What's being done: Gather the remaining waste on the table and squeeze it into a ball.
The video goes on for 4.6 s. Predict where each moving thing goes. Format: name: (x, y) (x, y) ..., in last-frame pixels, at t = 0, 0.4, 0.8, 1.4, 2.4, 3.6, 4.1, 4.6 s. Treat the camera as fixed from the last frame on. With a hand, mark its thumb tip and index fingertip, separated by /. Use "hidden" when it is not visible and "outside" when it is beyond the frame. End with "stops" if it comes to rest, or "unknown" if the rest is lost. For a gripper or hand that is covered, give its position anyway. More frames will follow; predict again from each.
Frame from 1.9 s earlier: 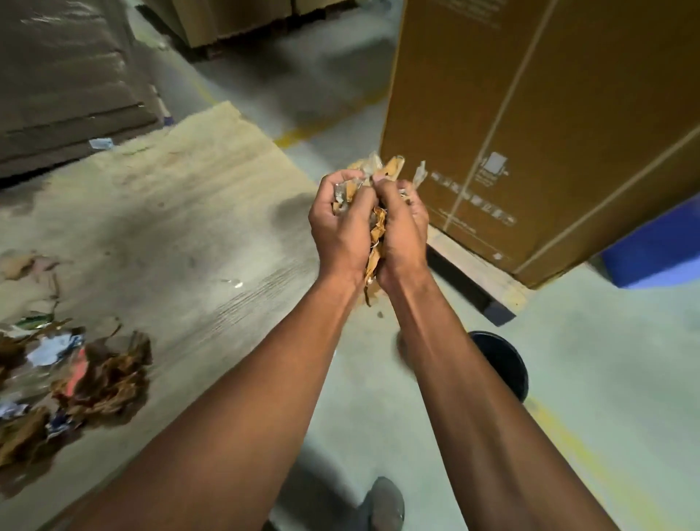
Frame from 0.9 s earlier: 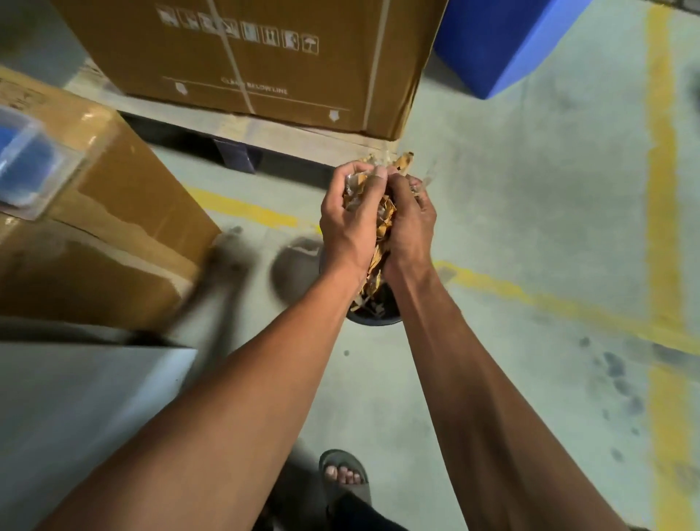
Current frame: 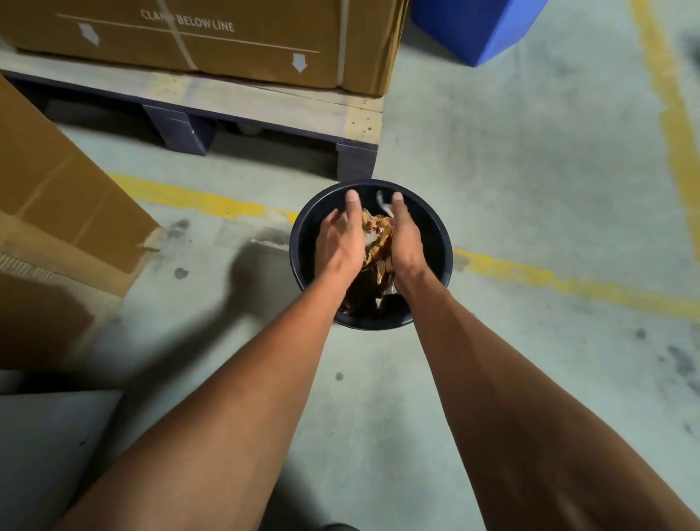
bunch of crumpled brown tape and paper waste: (375, 241) (370, 266) (340, 263) stops
left hand: (357, 187)/(359, 201) (364, 201)/(361, 190) (334, 188)/(367, 192) (191, 54)/(214, 29) unknown
right hand: (394, 195)/(375, 209) (398, 207)/(393, 205) (386, 241)/(374, 209) (312, 117)/(278, 72) unknown

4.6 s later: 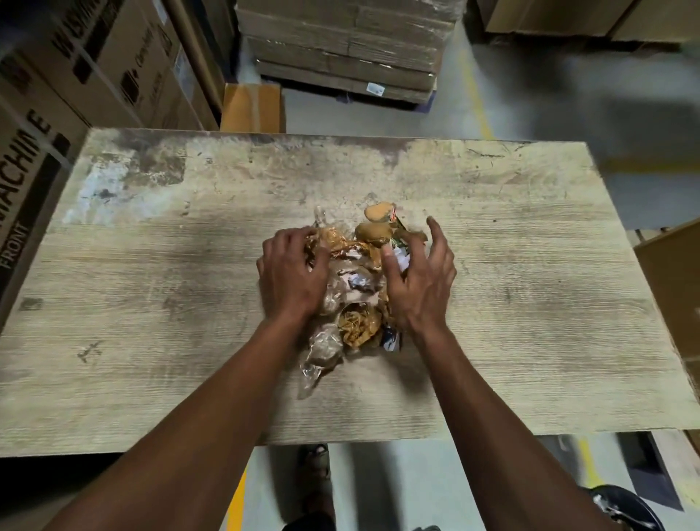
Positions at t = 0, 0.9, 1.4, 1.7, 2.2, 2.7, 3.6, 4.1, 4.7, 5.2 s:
wad of brown tape and white and blue wrappers: (355, 279) (360, 284) (372, 278) (380, 276) (370, 263) (386, 264) (413, 264) (434, 274) (488, 300) (695, 412)
handful of cardboard scraps and clear plastic: (382, 217) (378, 224) (374, 222) (374, 220) hidden hidden (345, 270) stops
left hand: (323, 241)/(311, 230) (359, 250)/(329, 219) (395, 251)/(371, 237) (401, 265)/(385, 228) (361, 240)/(363, 221) (370, 230)/(369, 221) (402, 238)/(405, 243) (416, 250)/(424, 245) (460, 265)/(460, 263) (629, 327)/(603, 341)
right hand: (388, 243)/(400, 230) (384, 248)/(413, 225) (405, 235)/(386, 230) (423, 239)/(403, 227) (392, 255)/(412, 232) (413, 247)/(399, 233) (415, 230)/(418, 218) (425, 249)/(427, 261) (470, 266)/(465, 257) (610, 340)/(607, 341)

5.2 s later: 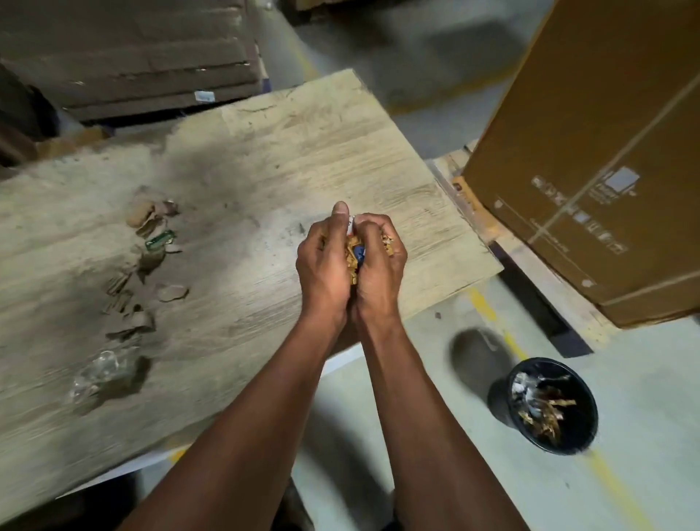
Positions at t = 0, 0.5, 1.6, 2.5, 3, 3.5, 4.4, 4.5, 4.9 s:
wad of brown tape and white and blue wrappers: (355, 252) (566, 323) (566, 406) (551, 397) stops
handful of cardboard scraps and clear plastic: (142, 268) (142, 268) (142, 268) (142, 268) (142, 268) (142, 268) (142, 268) (148, 264) (164, 249)
left hand: (345, 206)/(358, 231) (617, 314)/(617, 299) (593, 400)/(588, 403) (540, 400)/(550, 397) (565, 380)/(575, 376) (564, 277)/(573, 256) (169, 328)/(82, 304) (168, 321)/(86, 295) (186, 274)/(108, 238)
right hand: (355, 226)/(349, 228) (624, 316)/(633, 298) (607, 414)/(584, 406) (565, 424)/(578, 408) (593, 405)/(593, 394) (601, 282)/(588, 270) (184, 284)/(194, 251) (169, 267)/(186, 232) (132, 213)/(139, 204)

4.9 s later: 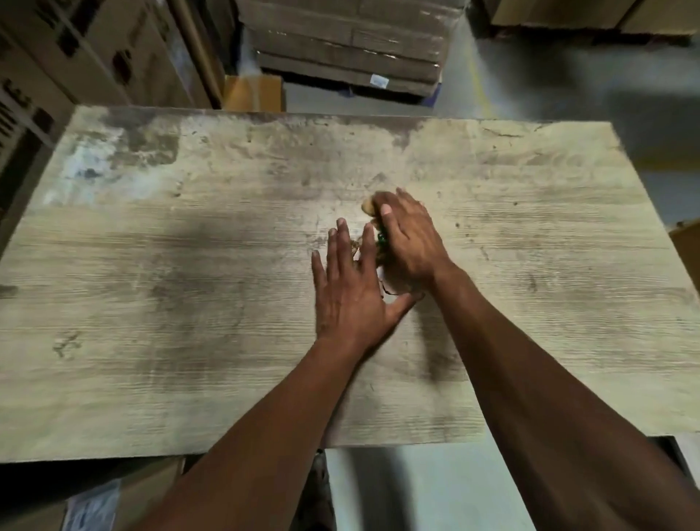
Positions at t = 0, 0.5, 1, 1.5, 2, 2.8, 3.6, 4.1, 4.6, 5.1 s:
handful of cardboard scraps and clear plastic: (377, 243) (400, 242) (401, 250) (336, 228) (341, 228) (534, 290) outside outside outside outside
left hand: (419, 287)/(362, 222) (408, 259)/(399, 216) (397, 256)/(403, 244) (330, 211)/(340, 222) (335, 212)/(345, 226) (529, 274)/(535, 286) outside outside outside outside
right hand: (387, 206)/(380, 194) (424, 208)/(445, 185) (441, 219)/(452, 201) (399, 239)/(397, 217) (398, 254)/(403, 255) (558, 279)/(510, 265) outside outside outside outside

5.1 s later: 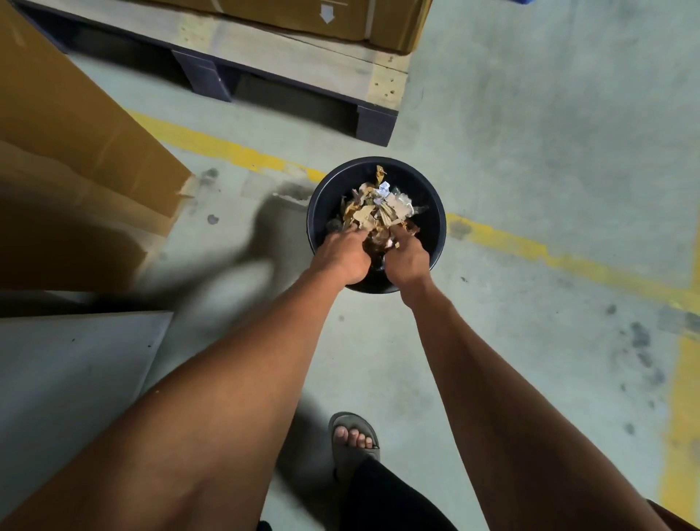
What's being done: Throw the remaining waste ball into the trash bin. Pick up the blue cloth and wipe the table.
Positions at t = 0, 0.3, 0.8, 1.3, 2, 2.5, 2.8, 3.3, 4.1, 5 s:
left hand: (357, 252)/(370, 223) (340, 237)/(354, 207) unknown
right hand: (397, 260)/(394, 230) (397, 236)/(393, 214) unknown

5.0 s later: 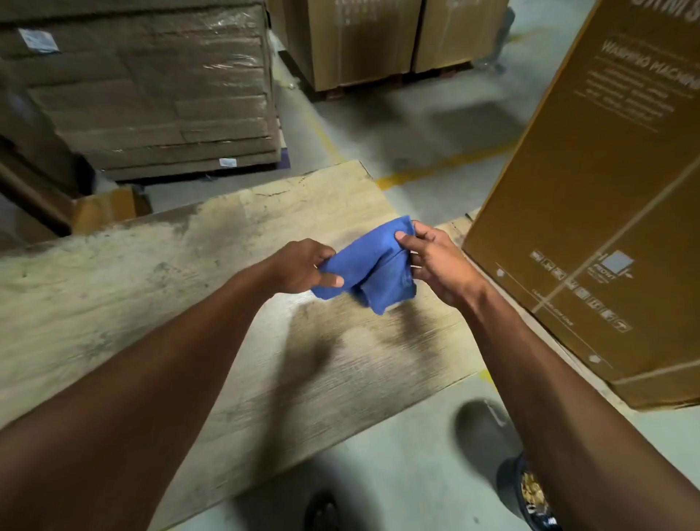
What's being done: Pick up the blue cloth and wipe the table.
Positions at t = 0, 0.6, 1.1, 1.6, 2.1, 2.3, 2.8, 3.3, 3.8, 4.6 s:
blue cloth: (370, 265) (334, 294) (333, 293) (304, 256) (329, 230) (337, 200) (341, 218) (351, 228) (348, 229) (337, 201)
left hand: (348, 286)/(331, 279) (292, 259)/(293, 253) (341, 274)/(313, 269) (335, 242)/(320, 221) (366, 219)/(359, 193) (374, 189)/(363, 168) (377, 206)/(375, 184) (390, 220)/(389, 199) (387, 212)/(372, 189) (375, 183)/(358, 165)
right hand: (397, 238)/(387, 237) (386, 288)/(373, 258) (377, 263)/(372, 251) (381, 260)/(386, 237) (378, 254)/(383, 230) (378, 254)/(385, 227) (377, 254)/(392, 227) (380, 256)/(390, 237) (381, 258)/(392, 238) (379, 254)/(393, 228)

